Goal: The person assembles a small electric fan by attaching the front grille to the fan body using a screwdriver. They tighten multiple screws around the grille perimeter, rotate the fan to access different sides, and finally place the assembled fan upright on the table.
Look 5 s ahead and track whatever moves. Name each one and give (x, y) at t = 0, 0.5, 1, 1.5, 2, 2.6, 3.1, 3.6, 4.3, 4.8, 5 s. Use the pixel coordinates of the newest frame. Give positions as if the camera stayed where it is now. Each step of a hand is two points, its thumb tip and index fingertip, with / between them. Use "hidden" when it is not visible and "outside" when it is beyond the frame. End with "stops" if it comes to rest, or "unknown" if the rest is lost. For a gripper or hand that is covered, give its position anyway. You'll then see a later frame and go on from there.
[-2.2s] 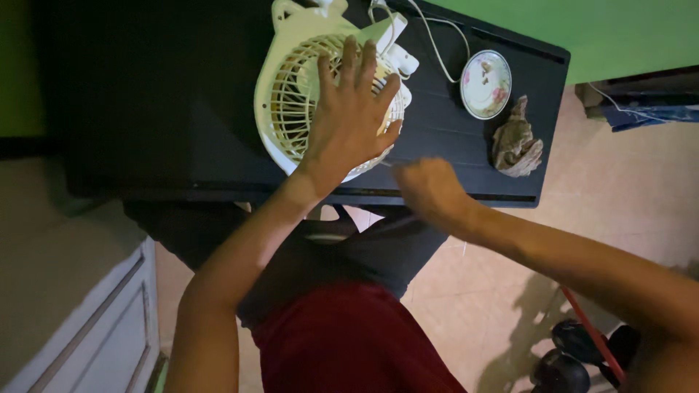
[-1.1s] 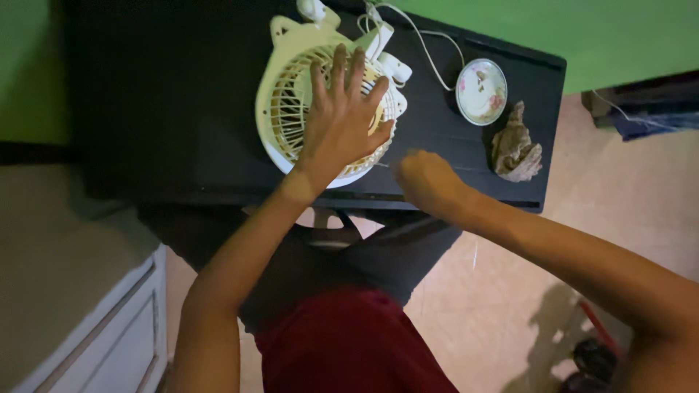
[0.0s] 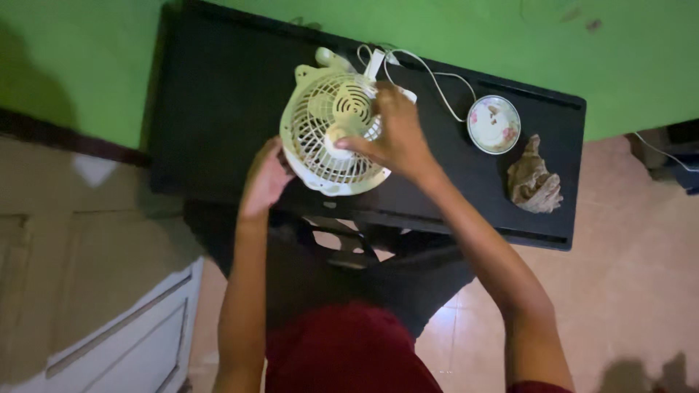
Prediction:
small white electric fan: (341, 128) (349, 137) (348, 134) (340, 132) (347, 129) (355, 126) (359, 127) stops
thin metal screwdriver: (342, 146) (286, 118) (293, 133) (350, 116) (402, 101) (299, 155) (293, 162) (297, 161) (301, 164) (371, 142) (415, 184)
left hand: (273, 137)/(290, 136) (298, 167)/(316, 157) (312, 167)/(318, 160) (315, 173)/(321, 170) (288, 157)/(293, 157) (281, 154)/(294, 148) (299, 161)/(309, 155) (335, 183)/(334, 173) (345, 191)/(343, 172) (348, 187)/(342, 166) (359, 186)/(354, 172)
right hand: (336, 151)/(372, 102) (317, 167)/(296, 113) (330, 168)/(309, 127) (346, 139)/(368, 115) (391, 153)/(402, 100) (329, 179)/(307, 141) (319, 163)/(306, 148) (327, 159)/(311, 144) (336, 163)/(316, 148) (375, 166)/(380, 153) (436, 192)/(426, 178)

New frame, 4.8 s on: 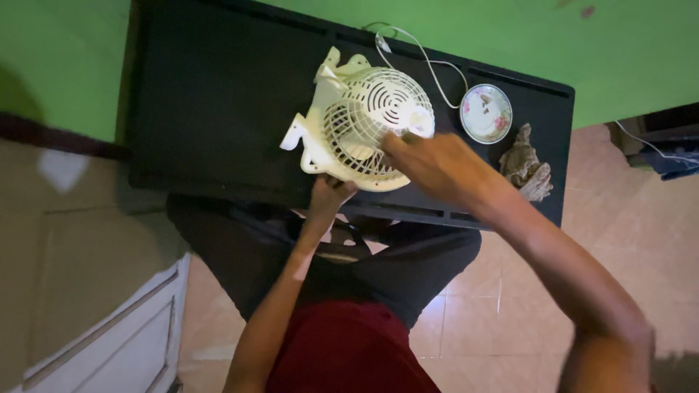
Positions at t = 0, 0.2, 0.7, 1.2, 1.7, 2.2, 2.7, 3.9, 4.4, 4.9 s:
thin metal screwdriver: (387, 138) (432, 179) (432, 181) (420, 184) (414, 186) (418, 194) (424, 195) (425, 197) (424, 194) (427, 188)
left hand: (356, 183)/(347, 161) (368, 182)/(360, 166) (377, 185)/(365, 170) (381, 184)/(364, 166) (422, 142)/(423, 89) (427, 145)/(425, 89) (426, 146)/(422, 90) (428, 148)/(423, 89) (427, 146)/(424, 93) (427, 144)/(416, 85)
right hand: (393, 163)/(396, 149) (455, 188)/(443, 173) (449, 193)/(437, 177) (430, 198)/(431, 191) (426, 200)/(427, 196) (430, 216)/(428, 212) (445, 214)/(435, 190) (430, 205)/(432, 208) (436, 213)/(443, 209) (435, 203)/(433, 193)

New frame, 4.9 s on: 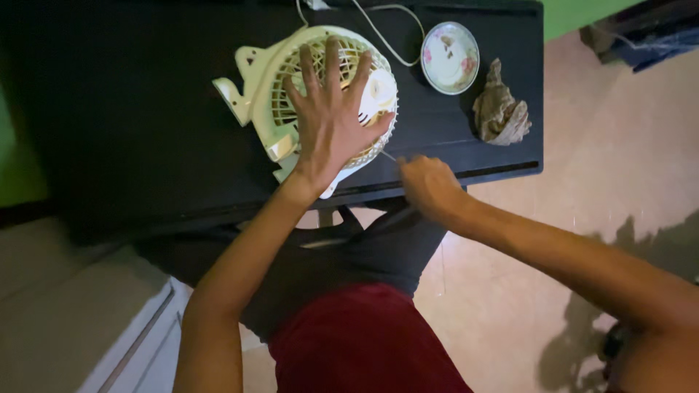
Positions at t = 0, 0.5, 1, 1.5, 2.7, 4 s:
thin metal screwdriver: (399, 162) (398, 157) (406, 162) (394, 161) (404, 157) (434, 166)
right hand: (410, 176)/(406, 166) (407, 171)/(408, 161) (405, 176)/(412, 161) (408, 171)/(407, 162) (403, 160)/(403, 155) (437, 169)/(443, 172)

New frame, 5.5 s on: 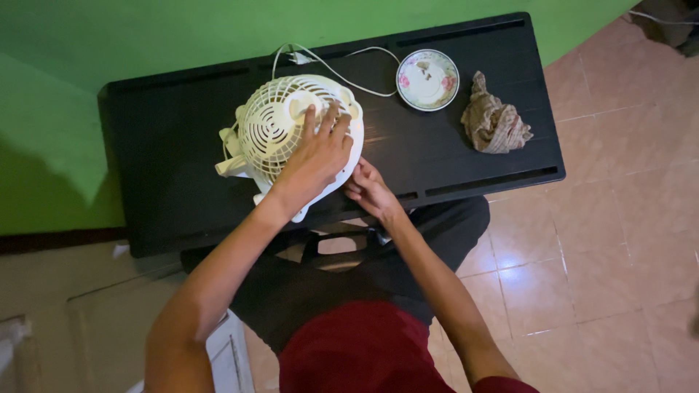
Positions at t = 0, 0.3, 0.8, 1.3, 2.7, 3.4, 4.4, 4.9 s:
small white electric fan: (295, 142) (272, 148) (242, 157) (242, 157) (254, 140) (255, 132) stops
thin metal screwdriver: (360, 168) (359, 152) (316, 171) hidden (432, 69) (428, 88) (342, 165) (359, 162)
left hand: (328, 165)/(345, 136) (301, 190)/(318, 174) (236, 144)/(198, 127) (276, 184)/(239, 116) (268, 142)/(266, 109) stops
right hand: (354, 167)/(344, 157) (357, 155)/(343, 154) (311, 182)/(312, 181) (304, 175)/(292, 179) (425, 78)/(430, 78) (414, 104)/(415, 100) (332, 173)/(334, 167) (358, 175)/(354, 158)

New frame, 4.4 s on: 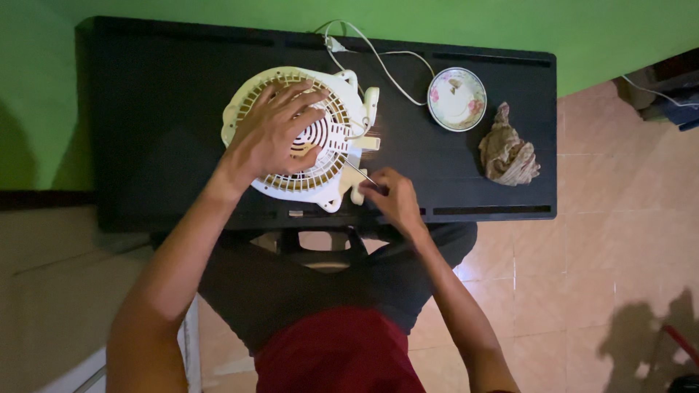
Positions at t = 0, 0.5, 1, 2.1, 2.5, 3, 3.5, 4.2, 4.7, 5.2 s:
thin metal screwdriver: (374, 182) (393, 183) (409, 191) (369, 191) (368, 189) (367, 192) (364, 189) (374, 187) (369, 186) (367, 185)
left hand: (313, 147)/(320, 112) (313, 150)/(319, 115) (315, 153)/(317, 118) (324, 152)/(324, 114) (342, 177)/(345, 159) (373, 188)/(365, 188) (360, 190)/(358, 183) (367, 191)/(357, 176) (367, 189)/(363, 183) (366, 187)/(362, 181)
right hand: (363, 190)/(365, 183) (391, 197)/(387, 178) (422, 202)/(413, 192) (377, 207)/(379, 207) (373, 199)/(375, 192) (385, 201)/(377, 191) (382, 204)/(380, 204) (394, 198)/(387, 189) (391, 207)/(376, 194) (385, 201)/(373, 183)

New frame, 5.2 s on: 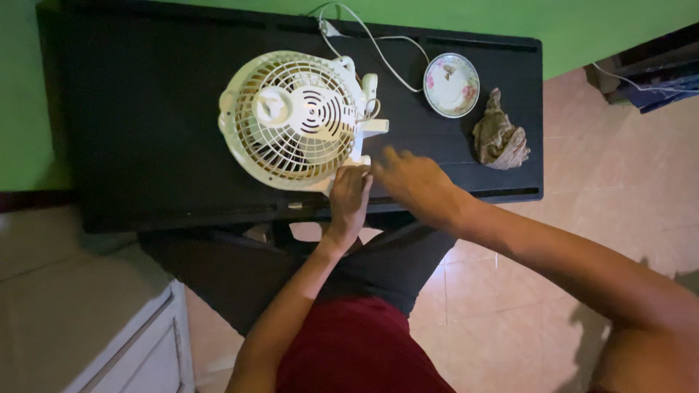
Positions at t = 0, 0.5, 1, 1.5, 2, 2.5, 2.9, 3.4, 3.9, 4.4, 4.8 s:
right hand: (393, 187)/(380, 169) (382, 183)/(377, 167) (399, 187)/(394, 178) (396, 190)/(388, 178) (397, 189)/(387, 176) (399, 186)/(389, 170) (397, 189)/(387, 177) (391, 186)/(378, 176) (397, 192)/(386, 179) (389, 187)/(379, 174) (388, 181)/(381, 172)

